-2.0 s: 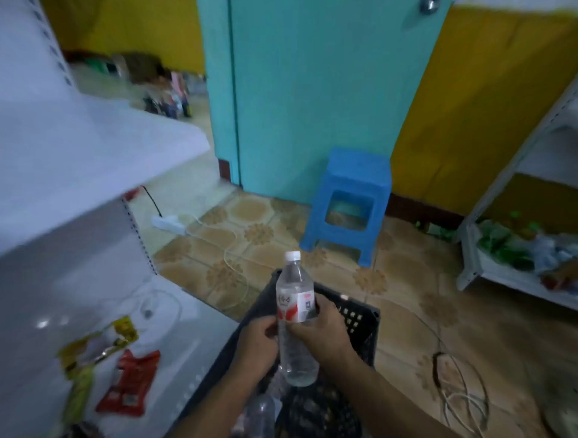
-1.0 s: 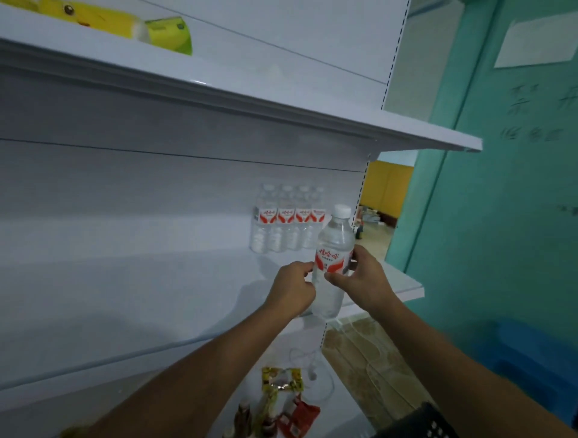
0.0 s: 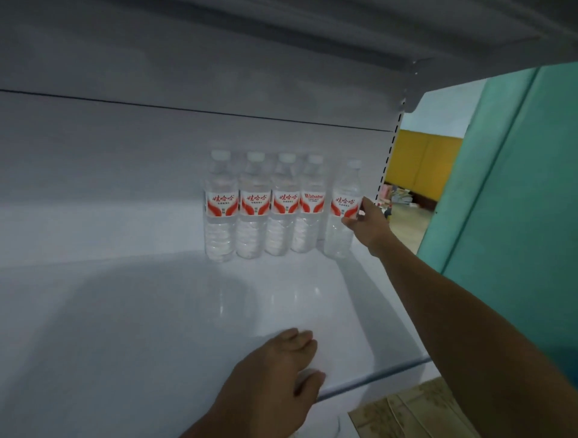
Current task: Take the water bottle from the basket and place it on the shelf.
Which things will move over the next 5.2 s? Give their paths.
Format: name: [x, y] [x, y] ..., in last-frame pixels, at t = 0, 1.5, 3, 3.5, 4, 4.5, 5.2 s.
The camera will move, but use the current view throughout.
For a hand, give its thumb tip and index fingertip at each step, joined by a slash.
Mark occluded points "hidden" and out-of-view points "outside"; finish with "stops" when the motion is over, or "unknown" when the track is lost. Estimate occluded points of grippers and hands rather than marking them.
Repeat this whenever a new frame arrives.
red-label water bottle: hidden outside outside outside outside outside [392, 254]
left hand: [329, 379]/[331, 338] outside outside outside outside outside/[244, 377] [368, 355]/[351, 316]
right hand: [341, 222]/[347, 203] outside outside outside outside/[412, 396] [250, 387]/[292, 318] [378, 267]/[399, 237]

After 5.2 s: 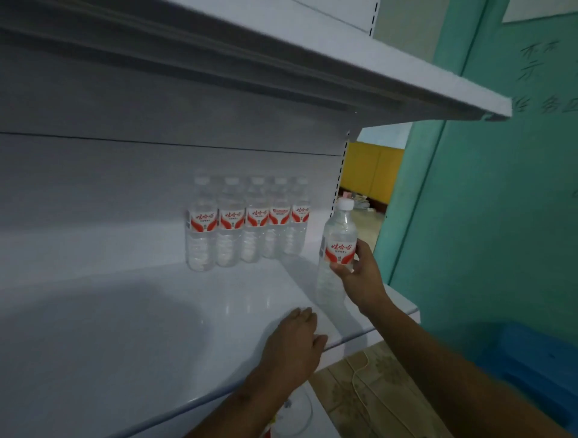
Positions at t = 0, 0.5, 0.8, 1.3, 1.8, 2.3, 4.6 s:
red-label water bottle: [338, 254] [321, 219] stops
left hand: [325, 329]/[313, 303] [332, 327]/[324, 306] [330, 337]/[322, 328] [330, 328]/[322, 300] [337, 350]/[334, 327] outside outside
right hand: [331, 264]/[345, 241] [315, 225]/[323, 212] [311, 221]/[318, 209] [314, 223]/[326, 212] [442, 401]/[439, 377] outside outside

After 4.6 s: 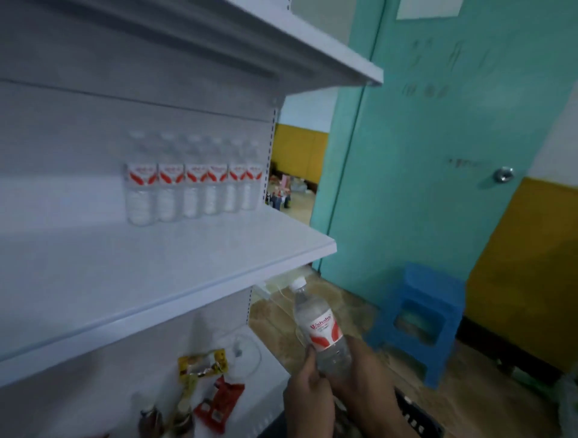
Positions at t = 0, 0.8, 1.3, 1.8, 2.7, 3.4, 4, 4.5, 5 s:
red-label water bottle: [322, 329] [106, 238] [147, 216] [158, 198] [150, 180] [153, 181] [150, 185] stops
left hand: [323, 360]/[320, 337] [81, 303]/[81, 242] [133, 258]/[122, 215] [148, 226]/[140, 200] [165, 266]/[149, 248] [170, 270]/[151, 250] [191, 265]/[185, 247] [334, 366]/[336, 336] [366, 426]/[366, 409]
right hand: [313, 366]/[328, 348] [82, 301]/[139, 271] [126, 257]/[148, 257] [133, 235]/[154, 219] [131, 206]/[162, 190] [130, 203]/[166, 188] [196, 234]/[216, 216] [371, 350]/[382, 328] outside/[391, 429]

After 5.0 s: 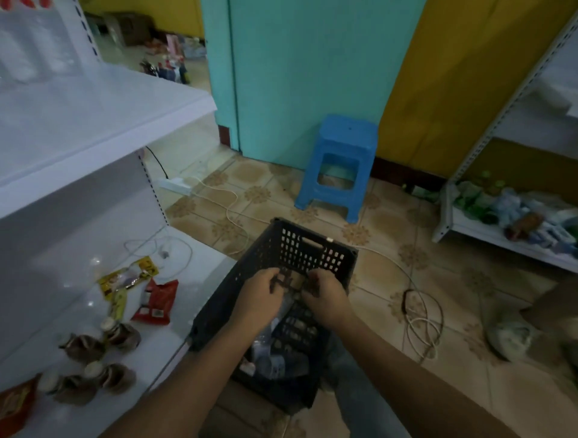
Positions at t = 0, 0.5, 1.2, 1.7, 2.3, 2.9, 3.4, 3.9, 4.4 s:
white-label water bottle: hidden [283, 301] [296, 272] [187, 186] hidden hidden hidden hidden hidden
left hand: [279, 282]/[279, 266] [278, 325]/[282, 324] [276, 300]/[279, 295] [212, 216]/[217, 191] unknown
right hand: [302, 291]/[307, 273] [277, 316]/[275, 318] [290, 276]/[300, 274] [223, 212]/[216, 195] unknown

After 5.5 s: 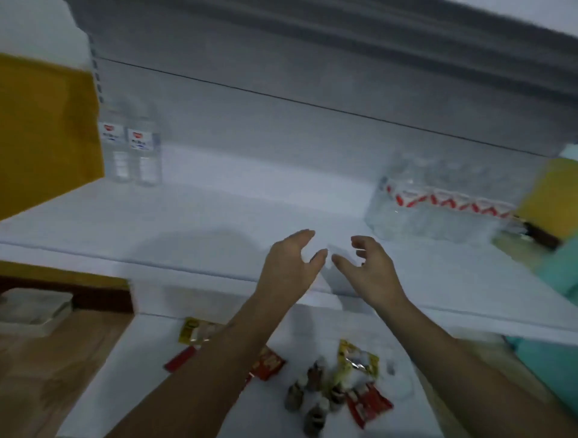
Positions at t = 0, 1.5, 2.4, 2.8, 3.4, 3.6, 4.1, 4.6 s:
white-label water bottle: hidden outside outside outside [259, 203] [176, 186] [168, 183] [171, 167]
left hand: [327, 250]/[314, 230] outside outside outside [242, 240]/[270, 213] [172, 222]/[195, 195] [151, 218]/[166, 184] [189, 245]/[174, 225]
right hand: [334, 255]/[350, 237] outside outside outside [265, 221]/[276, 203] [190, 201]/[204, 182] [169, 199]/[186, 182] [165, 175]/[178, 168]

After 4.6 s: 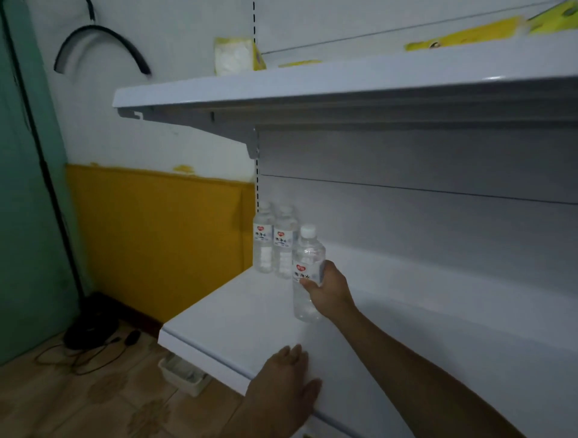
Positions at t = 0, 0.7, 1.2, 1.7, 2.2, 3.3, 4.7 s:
white-label water bottle: [308, 274] [307, 246] [306, 254] hidden hidden hidden hidden
right hand: [301, 280]/[314, 270] [301, 254]/[320, 241] [343, 301]/[349, 286] unknown

